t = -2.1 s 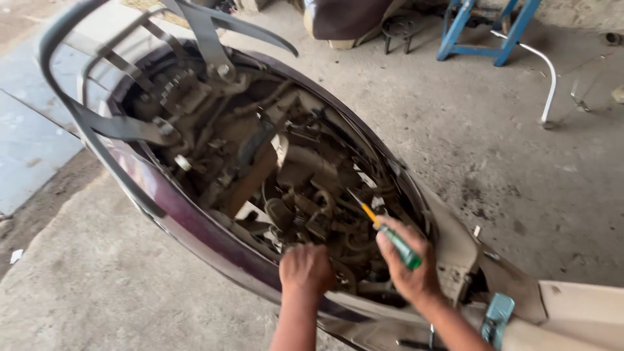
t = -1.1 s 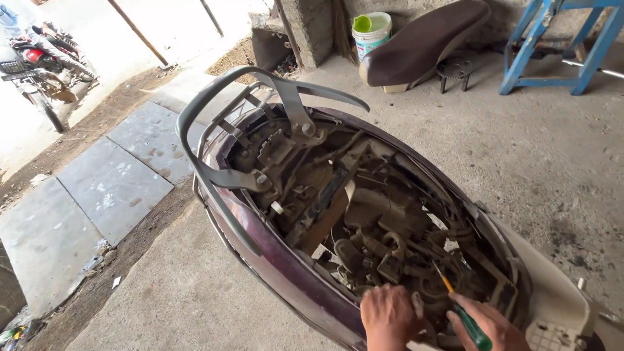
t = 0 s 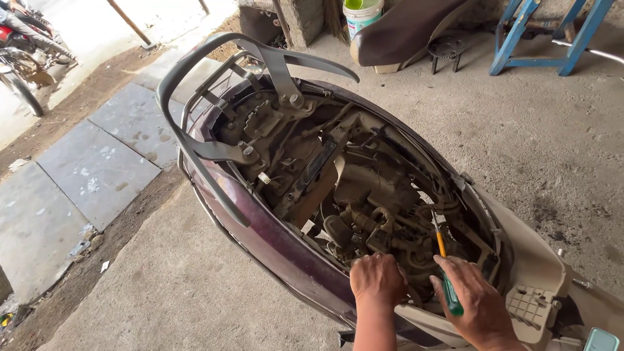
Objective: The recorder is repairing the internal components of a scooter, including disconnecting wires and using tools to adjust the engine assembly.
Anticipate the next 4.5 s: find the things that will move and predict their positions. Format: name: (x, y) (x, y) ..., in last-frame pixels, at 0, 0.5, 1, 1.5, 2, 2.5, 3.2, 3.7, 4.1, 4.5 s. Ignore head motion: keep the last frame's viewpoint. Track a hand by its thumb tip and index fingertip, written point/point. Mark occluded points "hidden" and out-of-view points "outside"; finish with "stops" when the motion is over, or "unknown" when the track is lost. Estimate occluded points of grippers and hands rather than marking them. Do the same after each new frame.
screwdriver with green handle and yellow shaft: (444, 261) (441, 261) (440, 263) (435, 260) (434, 263) (433, 265) (428, 243) (432, 243) (437, 237) (398, 213)
left hand: (393, 266)/(389, 278) (392, 267)/(386, 280) (387, 271)/(384, 282) (382, 269)/(381, 281) (383, 270)/(382, 279) (385, 263)/(379, 278) (391, 266)/(379, 262) (390, 265)/(379, 266) stops
right hand: (435, 280)/(438, 252) (431, 282)/(434, 253) (430, 282)/(433, 257) (425, 279)/(429, 255) (425, 277)/(428, 255) (422, 272)/(426, 258) (417, 250)/(419, 241) (422, 245)/(422, 243) (438, 232)/(432, 239) (397, 216)/(393, 202)

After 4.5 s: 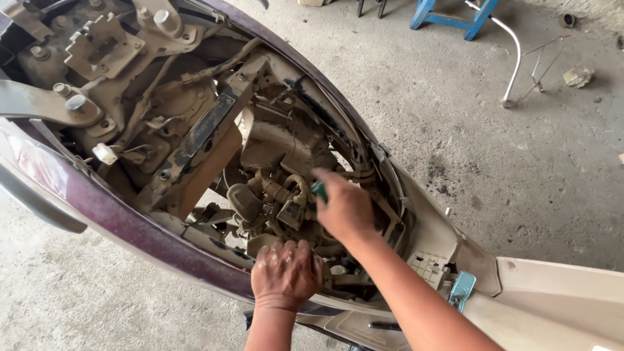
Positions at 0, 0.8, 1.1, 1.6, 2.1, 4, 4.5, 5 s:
screwdriver with green handle and yellow shaft: (321, 193) (329, 217) (345, 229) (361, 258) (392, 280) hidden hidden hidden
right hand: (320, 196)/(316, 179) (311, 213)/(311, 207) (319, 233)/(327, 234) (345, 261)/(346, 262) (349, 286)/(350, 282) unknown

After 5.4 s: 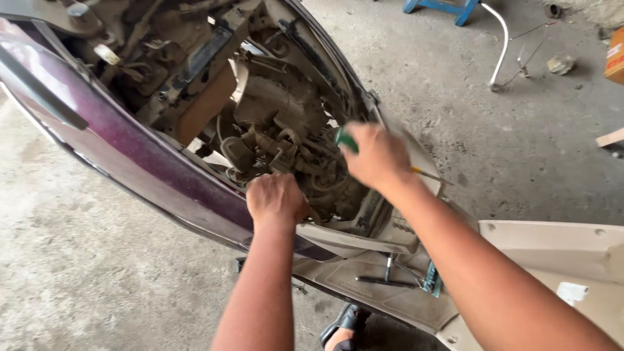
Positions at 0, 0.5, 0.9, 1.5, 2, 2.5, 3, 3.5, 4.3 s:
screwdriver with green handle and yellow shaft: (390, 159) (369, 187) (360, 170) (359, 167) (347, 158) (372, 145) (374, 149) (349, 147) (344, 154)
left hand: (289, 191)/(288, 199) (287, 186)/(283, 196) (283, 181)/(282, 192) (284, 180)/(282, 164) (285, 187)/(285, 191) (286, 190)/(286, 199) stops
right hand: (346, 145)/(351, 147) (331, 191)/(328, 172) (318, 173)/(312, 164) (313, 166)/(308, 167) (332, 167)/(337, 157) (368, 145)/(375, 143) (377, 146)/(382, 146) (357, 150)/(360, 145) (362, 158)/(364, 146)

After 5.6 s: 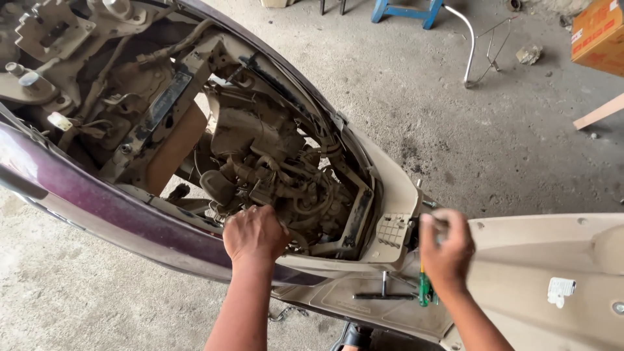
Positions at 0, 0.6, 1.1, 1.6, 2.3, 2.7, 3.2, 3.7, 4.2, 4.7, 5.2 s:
left hand: (274, 221)/(267, 233) (269, 222)/(264, 230) (265, 216)/(265, 227) (267, 215)/(268, 224) (269, 214)/(272, 225) (272, 215)/(273, 222) (274, 218)/(274, 227) (267, 218)/(268, 228) (277, 225)/(267, 237) stops
right hand: (424, 218)/(431, 221) (352, 212)/(355, 221) (354, 209)/(356, 214) (352, 211)/(354, 213) (352, 220)/(353, 224) (353, 222)/(354, 226) (357, 217)/(359, 220) (360, 210)/(362, 209) stops

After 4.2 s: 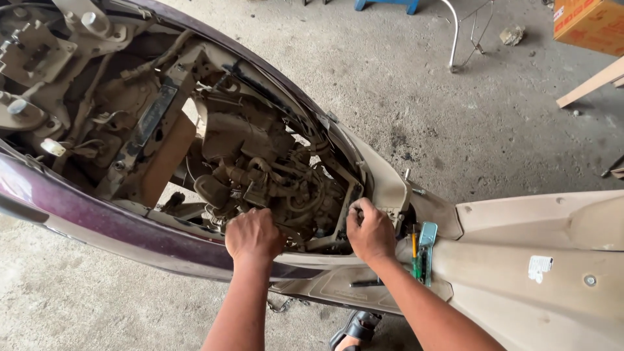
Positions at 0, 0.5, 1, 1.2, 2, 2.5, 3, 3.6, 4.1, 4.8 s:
left hand: (273, 227)/(265, 240) (280, 230)/(266, 237) (273, 229)/(266, 239) (275, 230)/(267, 238) (266, 230)/(267, 238) (273, 223)/(276, 230) (261, 189)/(256, 204) (256, 185)/(252, 195) (265, 194)/(262, 199) (269, 201)/(262, 211)
right hand: (352, 210)/(353, 210) (351, 210)/(353, 210) (351, 210)/(352, 211) (351, 211)/(352, 211) (331, 238)/(338, 232) (310, 190)/(325, 180) (326, 186)/(327, 185) (334, 196)/(337, 183) (320, 200)/(334, 185) (311, 204)/(327, 184)

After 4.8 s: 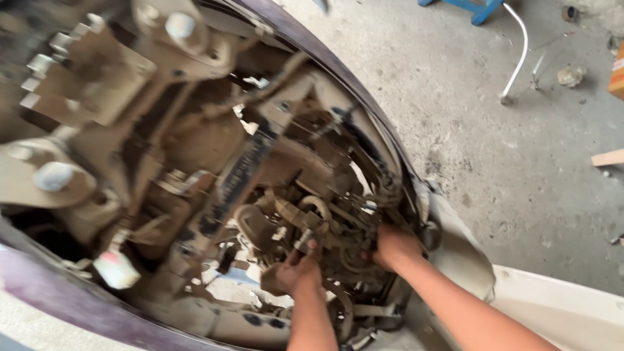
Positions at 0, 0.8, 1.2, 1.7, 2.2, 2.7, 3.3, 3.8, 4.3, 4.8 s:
left hand: (317, 243)/(302, 248) (298, 248)/(298, 244) (290, 259)/(292, 244) (304, 269)/(295, 250) (335, 267)/(304, 253) (310, 256)/(296, 244) (325, 270)/(295, 246) (309, 259)/(290, 245) (302, 250)/(287, 237) (291, 253)/(276, 240)
right hand: (363, 256)/(383, 234) (360, 257)/(377, 240) (361, 263)/(378, 244) (361, 263)/(377, 247) (368, 257)/(374, 243) (360, 260)/(375, 243) (359, 262)/(378, 245) (368, 279)/(390, 244) (367, 257)/(374, 240) (359, 251)/(365, 234)

